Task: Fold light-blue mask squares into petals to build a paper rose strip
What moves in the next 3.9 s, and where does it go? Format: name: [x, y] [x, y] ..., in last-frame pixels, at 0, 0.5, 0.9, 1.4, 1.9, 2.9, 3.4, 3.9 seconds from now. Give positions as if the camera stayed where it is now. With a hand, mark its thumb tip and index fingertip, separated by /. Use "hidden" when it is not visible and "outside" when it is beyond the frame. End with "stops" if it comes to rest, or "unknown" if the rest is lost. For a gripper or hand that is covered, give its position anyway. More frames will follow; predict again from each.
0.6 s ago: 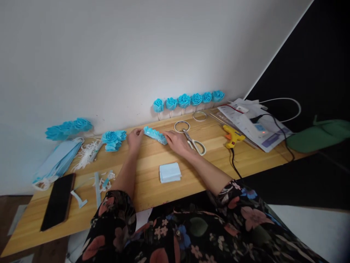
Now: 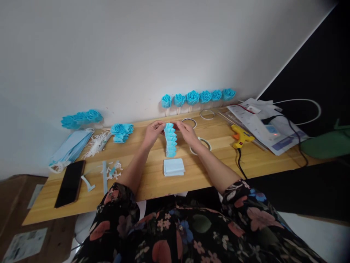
left hand: [167, 125]/[166, 126] [168, 126]/[168, 131] [169, 128]/[167, 132] [169, 128]/[167, 133] [174, 132]/[171, 135] [172, 130]/[170, 135] [171, 130]/[169, 133] [165, 124]/[168, 130]
right hand: [177, 122]/[171, 125] [175, 126]/[176, 130] [176, 124]/[176, 131] [175, 126]/[177, 132] [175, 125]/[179, 132] [175, 125]/[178, 130] stops

